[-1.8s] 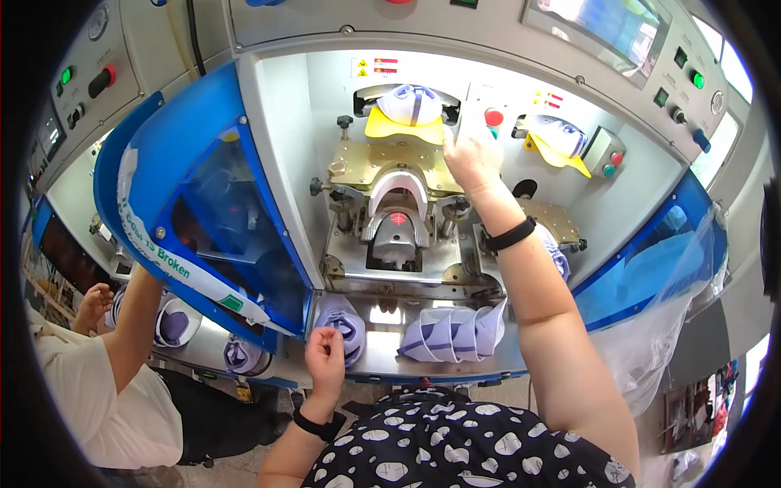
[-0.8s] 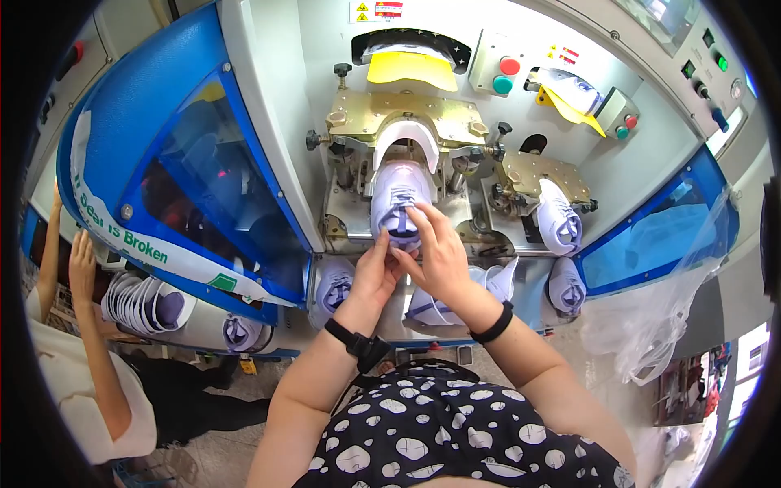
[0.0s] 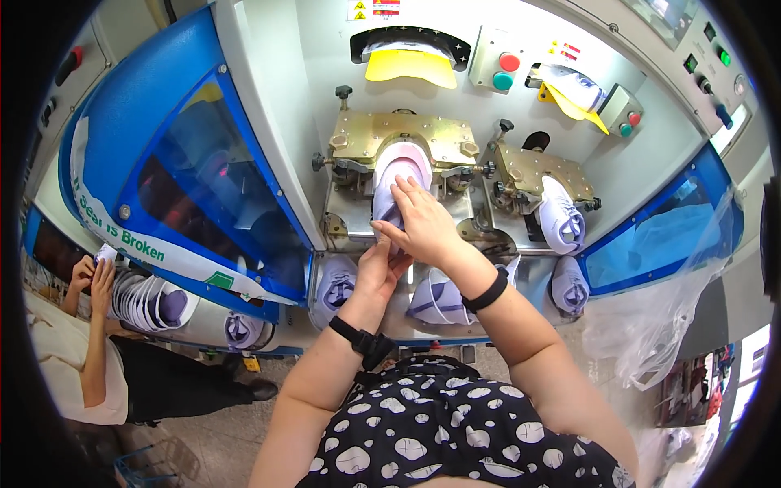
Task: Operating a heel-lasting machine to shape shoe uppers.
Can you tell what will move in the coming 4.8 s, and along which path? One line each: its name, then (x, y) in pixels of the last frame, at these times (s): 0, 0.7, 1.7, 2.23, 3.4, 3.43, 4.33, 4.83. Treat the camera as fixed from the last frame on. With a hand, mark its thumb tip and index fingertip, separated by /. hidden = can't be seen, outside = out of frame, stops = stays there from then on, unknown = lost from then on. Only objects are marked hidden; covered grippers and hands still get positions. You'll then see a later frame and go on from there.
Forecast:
lavender laced shoe upper: (506, 278) (506, 278) (526, 248) (419, 284) (410, 43) (411, 42) (414, 48) (414, 48)
left hand: (383, 230)/(396, 233) (378, 232)/(391, 242) (477, 263)/(481, 277) (414, 303)/(412, 269) (351, 291)/(366, 286) (350, 292)/(366, 286) (448, 278)/(462, 285) (407, 288)/(423, 290)
right hand: (382, 224)/(399, 183) (381, 229)/(400, 186) (558, 254)/(549, 246) (470, 318)/(469, 304) (429, 62)/(439, 45) (431, 59)/(439, 41) (499, 145)/(499, 131) (472, 214)/(474, 195)

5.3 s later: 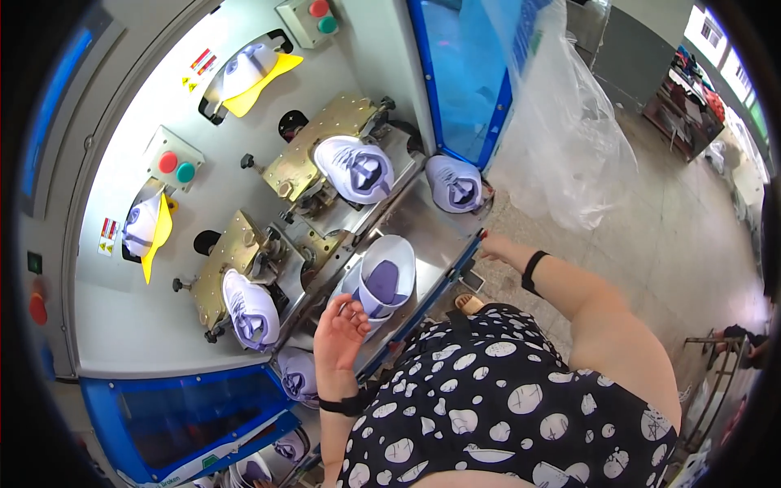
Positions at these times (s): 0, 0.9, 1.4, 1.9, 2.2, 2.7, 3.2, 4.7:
lavender laced shoe upper: (354, 170) (345, 169) (298, 385) (303, 374) stops
lavender laced shoe upper: (246, 71) (246, 71) (246, 71) (246, 71) (246, 71) (248, 85) (356, 179) (341, 162)
left hand: (332, 303)/(347, 297) (345, 339)/(342, 325) (330, 402)/(285, 402) (309, 399)/(283, 400) (313, 385)/(295, 383) (340, 343)/(328, 339) (372, 229)/(388, 221) (361, 190)/(383, 192)
right hand: (486, 254)/(483, 248) (353, 200)/(356, 187) (324, 422)/(298, 413) (262, 176)/(253, 155) (311, 34)/(317, 13) (253, 82)/(257, 66) (390, 214)/(387, 202) (347, 182)/(336, 169)

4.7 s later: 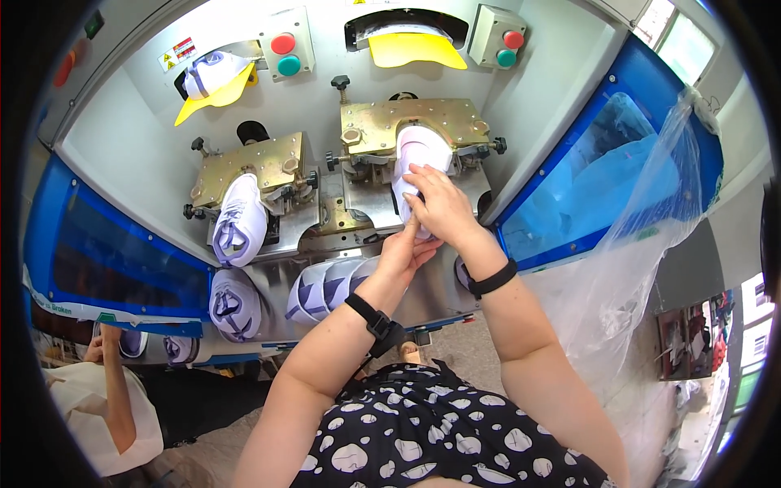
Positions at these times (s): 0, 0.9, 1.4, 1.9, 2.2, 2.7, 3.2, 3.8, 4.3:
lavender laced shoe upper: (239, 221) (239, 221) (239, 221) (239, 221) (239, 221) (239, 221) (239, 221) (239, 221) (205, 303)
lavender laced shoe upper: (374, 287) (374, 287) (342, 263) (379, 145) (413, 35) stops
left hand: (414, 211)/(428, 225) (326, 260)/(333, 264) (308, 289)/(340, 300) (302, 243)/(325, 230) (282, 270)/(298, 263) (247, 308)/(258, 303) (230, 293)/(236, 293) (227, 252)/(242, 252) (197, 331)/(216, 325)
right hand: (411, 195)/(411, 177) (395, 221)/(401, 207) (358, 292)/(350, 287) (387, 238)/(389, 220) (418, 45)/(432, 31) (478, 78)/(479, 67) (330, 297)/(319, 300) (341, 359)/(338, 356) (321, 349)/(320, 350)

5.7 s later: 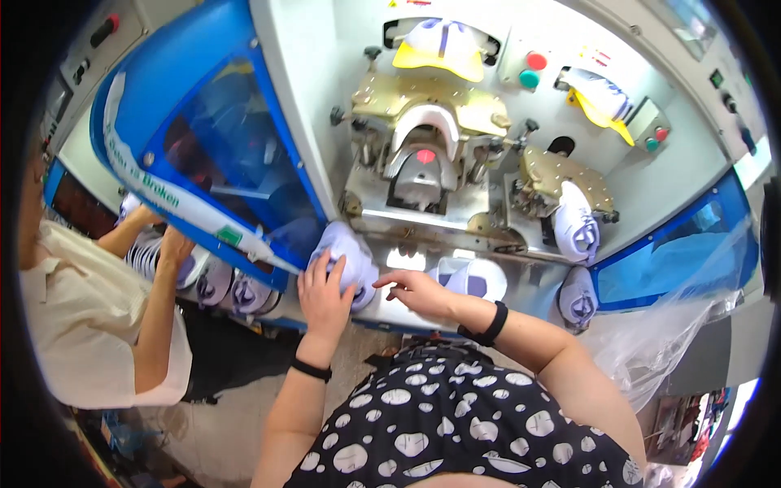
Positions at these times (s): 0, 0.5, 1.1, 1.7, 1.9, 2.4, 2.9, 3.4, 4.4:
lavender laced shoe upper: (439, 39) (439, 39) (438, 85) (419, 185) (420, 183) (419, 180) (419, 179) (416, 184) (414, 189)
lavender laced shoe upper: (481, 281) (481, 281) (481, 281) (481, 281) (481, 281) (481, 281) (481, 281) (481, 281) (461, 212)
left hand: (354, 284)/(344, 257) (377, 283)/(361, 259) (411, 257)/(423, 258) (397, 216)/(408, 217) (397, 216)/(409, 216) (396, 214)/(411, 217) (396, 214)/(411, 220) (393, 217)/(407, 223) (459, 247)/(472, 227)
right hand: (395, 285)/(376, 274) (516, 95)/(520, 74) (435, 125)/(446, 111) (408, 221)/(418, 190) (399, 214)/(406, 181) (397, 213)/(407, 181) (395, 211)/(408, 183) (395, 211)/(409, 184) (510, 297)/(531, 275)

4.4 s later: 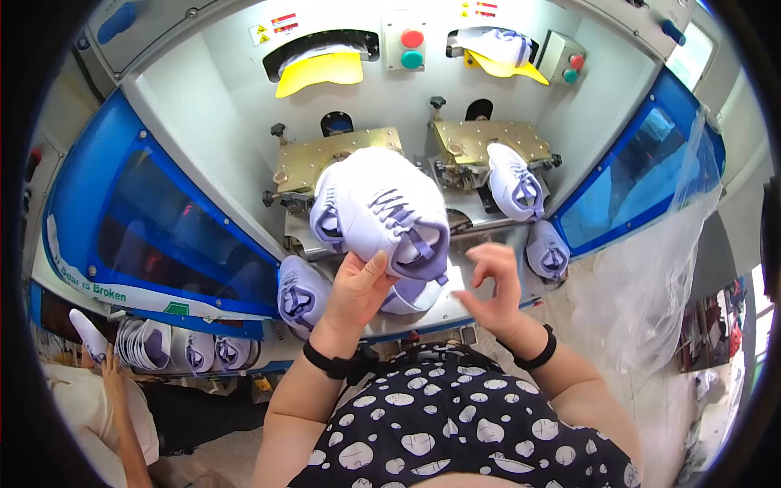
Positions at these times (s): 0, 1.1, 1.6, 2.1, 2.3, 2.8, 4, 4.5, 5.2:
lavender laced shoe upper: (515, 182) (515, 182) (515, 182) (515, 182) (515, 182) (515, 182) (290, 290) (290, 290) (310, 288)
lavender laced shoe upper: (388, 213) (320, 54) stops
lavender laced shoe upper: (412, 295) (412, 295) (419, 279) (430, 272) (430, 273) (446, 270) (428, 272) stops
left hand: (380, 253)/(392, 228) (321, 286)/(330, 278) (406, 309)/(400, 286) (413, 303)/(410, 276) (414, 302)/(406, 276) (451, 283)/(444, 261) (299, 321)/(280, 323) (298, 321)/(282, 295) (344, 312)/(322, 290)
right hand: (452, 284)/(462, 256) (393, 116)/(391, 101) (460, 294)/(455, 287) (522, 294)/(526, 297) (532, 294)/(527, 306) (505, 285)/(496, 294) (431, 297)/(422, 294) (443, 278)/(440, 274) (557, 55)/(567, 46)

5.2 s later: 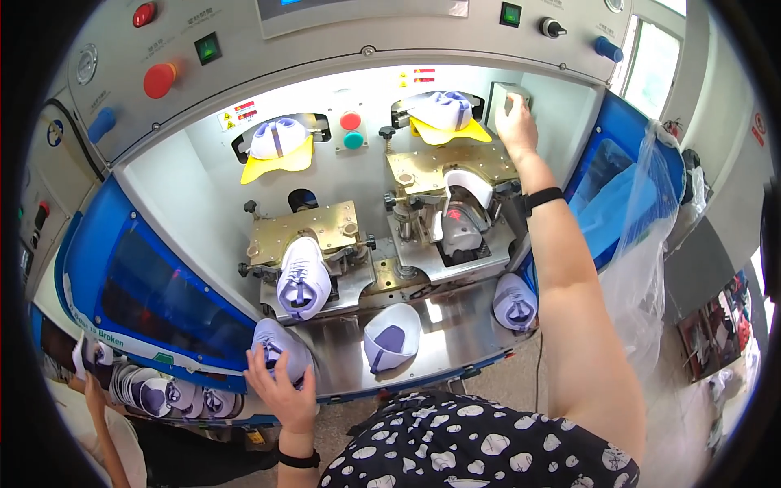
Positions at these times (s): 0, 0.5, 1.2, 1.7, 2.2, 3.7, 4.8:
lavender laced shoe upper: (442, 111) (460, 147) (464, 250) (459, 237) (461, 234) (461, 243) (465, 241)
lavender laced shoe upper: (392, 337) (392, 337) (392, 337) (392, 337) (392, 337) (392, 337) (401, 308)
left hand: (305, 371)/(283, 352) (391, 361)/(389, 357) (457, 273)/(471, 276) (450, 261)/(461, 266) (452, 259)/(463, 264) (457, 285)/(454, 297) (373, 297)/(377, 279)
right hand: (500, 106)/(511, 94) (465, 168)/(473, 158) (474, 291)/(477, 277) (458, 261)/(457, 241) (460, 257)/(458, 239) (458, 251)/(452, 237) (438, 354)/(440, 340)

